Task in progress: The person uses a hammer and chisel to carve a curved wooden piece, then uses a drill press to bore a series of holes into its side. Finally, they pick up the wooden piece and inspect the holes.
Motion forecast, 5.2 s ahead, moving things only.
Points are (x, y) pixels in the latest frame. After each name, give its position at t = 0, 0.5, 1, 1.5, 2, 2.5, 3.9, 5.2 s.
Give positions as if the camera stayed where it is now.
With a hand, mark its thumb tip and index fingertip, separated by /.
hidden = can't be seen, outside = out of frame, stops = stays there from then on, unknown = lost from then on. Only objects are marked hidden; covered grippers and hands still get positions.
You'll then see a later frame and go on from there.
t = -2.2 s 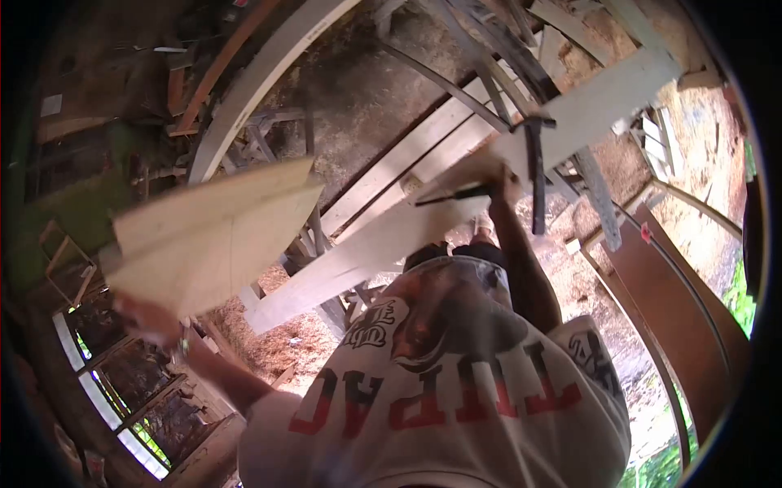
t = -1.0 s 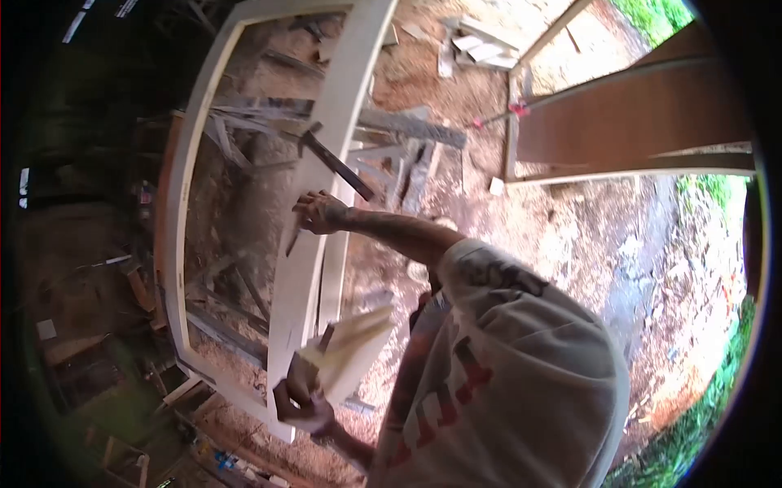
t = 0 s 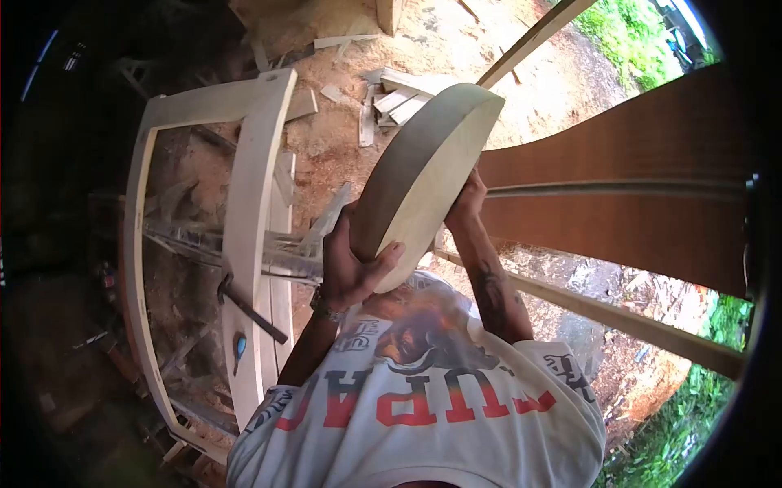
semicircular wooden piece: (428, 177) (386, 54) outside outside outside outside outside outside
left hand: (397, 243)/(376, 197) (340, 4)/(341, 20) outside outside outside outside outside outside
right hand: (474, 159)/(453, 147) (436, 29)/(425, 40) outside outside outside outside outside outside

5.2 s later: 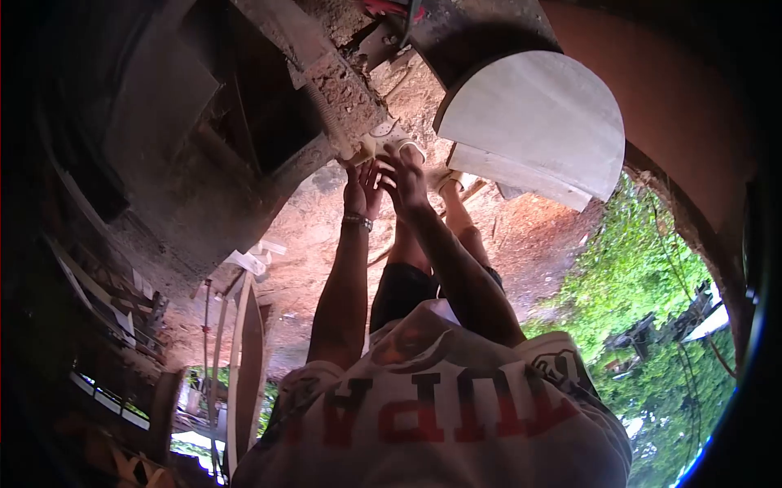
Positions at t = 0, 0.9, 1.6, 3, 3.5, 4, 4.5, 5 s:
semicircular wooden piece: (534, 128) (534, 128) (534, 128) (542, 133) (700, 133) (646, 6) hidden outside
left hand: (347, 163)/(366, 156) (353, 159)/(377, 149) (357, 166)/(368, 160) (502, 189)/(499, 176) (648, 176)/(646, 161) (642, 93)/(630, 80) outside outside
right hand: (395, 155)/(383, 152) (385, 133)/(376, 136) (388, 133)/(379, 134) (603, 132)/(599, 118) unknown

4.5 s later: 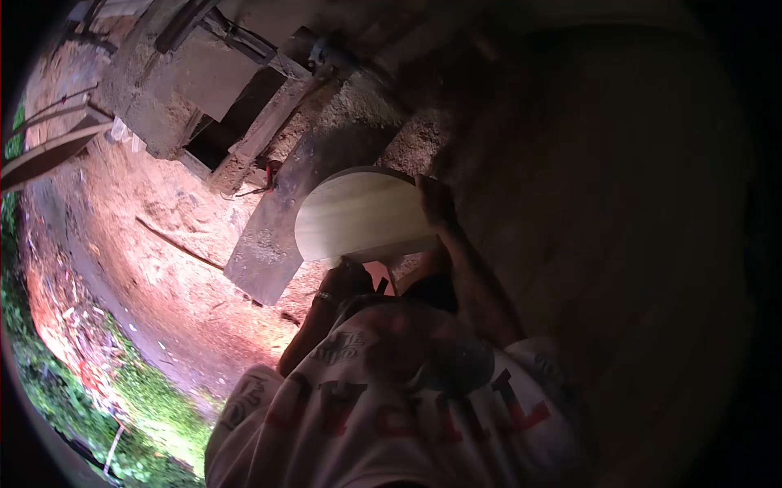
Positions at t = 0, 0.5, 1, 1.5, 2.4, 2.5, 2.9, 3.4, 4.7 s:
semicircular wooden piece: (367, 215) (388, 165) (392, 161) (399, 158) (407, 123) (407, 122) (406, 119) stops
left hand: (350, 267)/(351, 259) (395, 228)/(390, 222) (404, 225)/(404, 225) (427, 203)/(429, 197) (382, 109)/(366, 111) stops
right hand: (417, 181)/(416, 180) (421, 115)/(418, 125) (430, 123)/(426, 114) (438, 129)/(436, 131) (439, 117)/(442, 128) (438, 116)/(441, 128) (437, 115)/(435, 126) (430, 108)/(430, 120) (436, 115)/(435, 120)

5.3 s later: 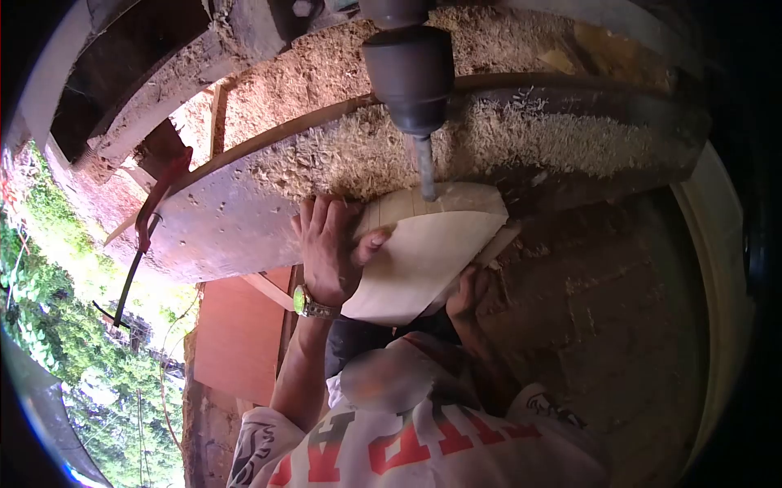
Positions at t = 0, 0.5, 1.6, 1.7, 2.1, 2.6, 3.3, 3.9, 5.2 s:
semicircular wooden piece: (418, 250) (420, 249) (416, 244) (416, 243) (418, 243) (415, 268) (418, 267) (422, 235) (419, 270)
left hand: (392, 231)/(354, 210) (391, 230)/(353, 209) (388, 221)/(350, 199) (387, 218)/(349, 198) (386, 218)/(350, 197) (383, 226)/(353, 199) (382, 227)/(353, 205) (388, 207)/(337, 172) (384, 226)/(330, 161)
right hand: (471, 267)/(459, 258) (467, 270)/(462, 257) (470, 259)/(459, 254) (471, 259)/(459, 253) (475, 257)/(460, 252) (475, 265)/(463, 271) (478, 261)/(466, 267) (476, 252)/(463, 246) (479, 262)/(465, 268)

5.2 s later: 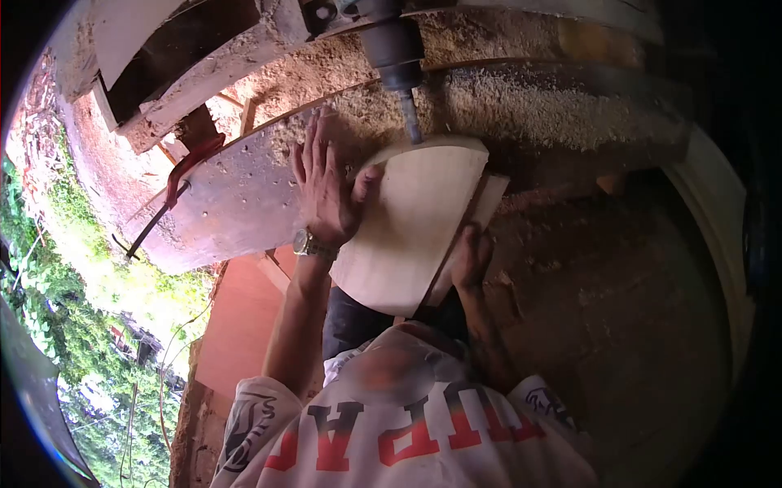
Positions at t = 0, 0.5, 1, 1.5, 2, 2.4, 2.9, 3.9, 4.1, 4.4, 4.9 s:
semicircular wooden piece: (413, 224) (414, 187) (408, 199) (411, 232) (409, 186) (409, 188) (409, 247) (385, 238) (389, 233) (395, 232) (397, 227)
left hand: (378, 169)/(337, 121) (373, 134)/(338, 114) (370, 135)/(331, 105) (376, 166)/(327, 120) (362, 121)/(324, 81) (358, 120)/(328, 89) (379, 182)/(328, 128) (373, 173)/(328, 116) (384, 181)/(331, 116) (393, 183)/(335, 117) (396, 180)/(334, 115)
right hand: (472, 226)/(462, 240) (464, 215)/(464, 209) (471, 207)/(461, 223) (473, 227)/(462, 239) (472, 202)/(461, 195) (471, 200)/(456, 200) (468, 240)/(460, 240) (440, 243)/(432, 251) (445, 241)/(438, 250) (450, 238)/(443, 249) (450, 238)/(441, 232)

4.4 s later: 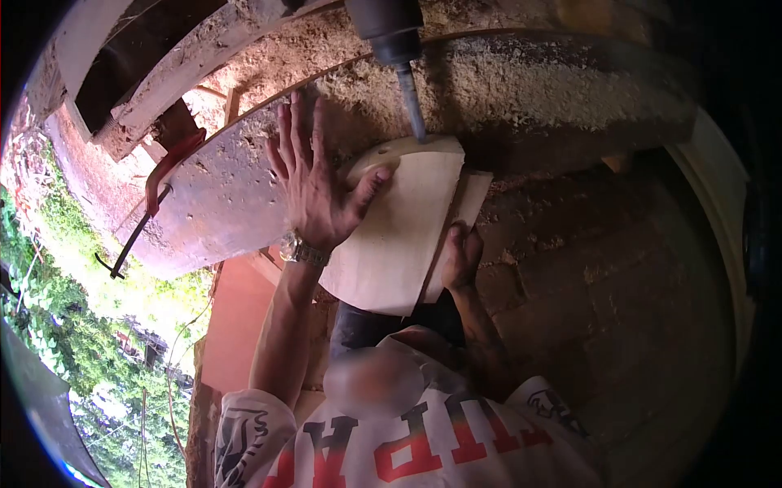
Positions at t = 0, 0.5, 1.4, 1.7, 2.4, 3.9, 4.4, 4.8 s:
semicircular wooden piece: (397, 224) (398, 219) (406, 212) (407, 208) (406, 209) (397, 191) stops
left hand: (392, 172)/(321, 100) (396, 167)/(320, 97) (398, 163)/(323, 92) (401, 161)/(325, 91) (397, 156)/(325, 90) (376, 149)/(290, 79) (372, 147)/(288, 83) (370, 142)/(288, 81)
right hand: (457, 226)/(449, 238) (457, 227)/(446, 219) (458, 224)/(456, 208) (458, 225)/(459, 202) (458, 226)/(460, 203) (459, 217)/(461, 194) (457, 211)/(455, 211) (457, 212)/(457, 209)

